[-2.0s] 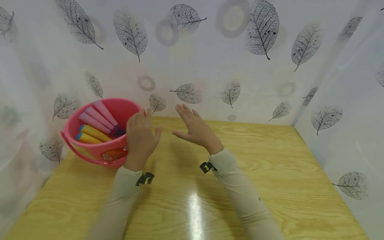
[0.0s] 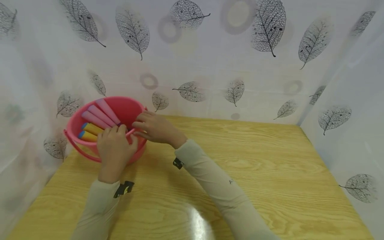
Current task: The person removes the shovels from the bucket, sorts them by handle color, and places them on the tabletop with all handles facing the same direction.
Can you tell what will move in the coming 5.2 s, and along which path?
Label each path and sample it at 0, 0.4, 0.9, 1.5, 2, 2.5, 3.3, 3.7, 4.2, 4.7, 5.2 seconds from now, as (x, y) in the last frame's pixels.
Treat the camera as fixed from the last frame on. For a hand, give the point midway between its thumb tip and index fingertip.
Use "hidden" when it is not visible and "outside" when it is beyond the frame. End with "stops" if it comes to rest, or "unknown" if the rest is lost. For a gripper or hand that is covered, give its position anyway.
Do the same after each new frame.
pink plastic bucket: (108, 129) (112, 130) (122, 128) (132, 130) (135, 130) (136, 130) (140, 130) (142, 128) stops
left hand: (128, 136) (130, 134) (143, 134) (154, 135) (147, 129) (107, 113) (109, 114) (110, 113) (112, 116) (116, 111) (111, 110)
right hand: (133, 132) (136, 131) (149, 128) (159, 125) (163, 125) (163, 125) (164, 128) (164, 131) (164, 131) (162, 136) (159, 138)

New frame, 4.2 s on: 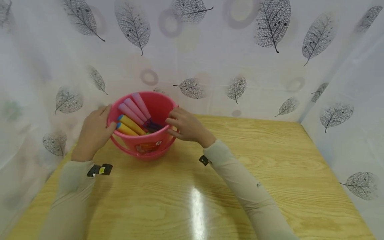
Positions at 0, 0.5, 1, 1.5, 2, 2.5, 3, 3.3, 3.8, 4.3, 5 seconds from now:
pink plastic bucket: (144, 125) (145, 126) (146, 126) (146, 126) (151, 126) (151, 126) (155, 127) (156, 128) stops
left hand: (112, 113) (116, 108) (111, 107) (116, 112) (124, 103) (122, 114) (123, 111) (127, 110) stops
right hand: (165, 128) (163, 133) (161, 136) (170, 129) (167, 137) (175, 130) (174, 136) (173, 138) (174, 135) (174, 109) (170, 111)

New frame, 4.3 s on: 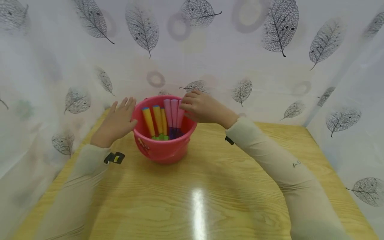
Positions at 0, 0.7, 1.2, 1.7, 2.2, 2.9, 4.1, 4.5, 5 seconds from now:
purple shovel with pink handle: (179, 126) (179, 126) (179, 126) (180, 126) (180, 126) (180, 126) (184, 116) (188, 111) (188, 107)
right hand: (182, 111) (177, 113) (177, 115) (178, 115) (180, 115) (181, 116) (191, 105) (195, 103) (201, 102)

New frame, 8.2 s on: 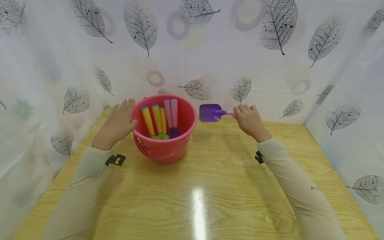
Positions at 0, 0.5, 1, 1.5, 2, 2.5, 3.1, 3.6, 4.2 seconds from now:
purple shovel with pink handle: (226, 113) (221, 118) (220, 121) (220, 122) (219, 123) stops
right hand: (234, 113) (230, 119) (229, 122) stops

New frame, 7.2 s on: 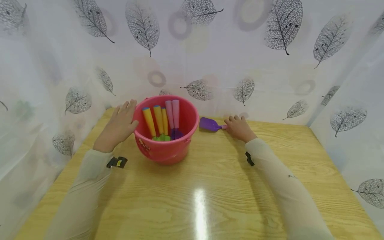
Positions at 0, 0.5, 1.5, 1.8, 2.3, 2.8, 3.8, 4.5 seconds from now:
right hand: (226, 126) (224, 123) (207, 99) (192, 102) (176, 110) (171, 114) (172, 116) (175, 117)

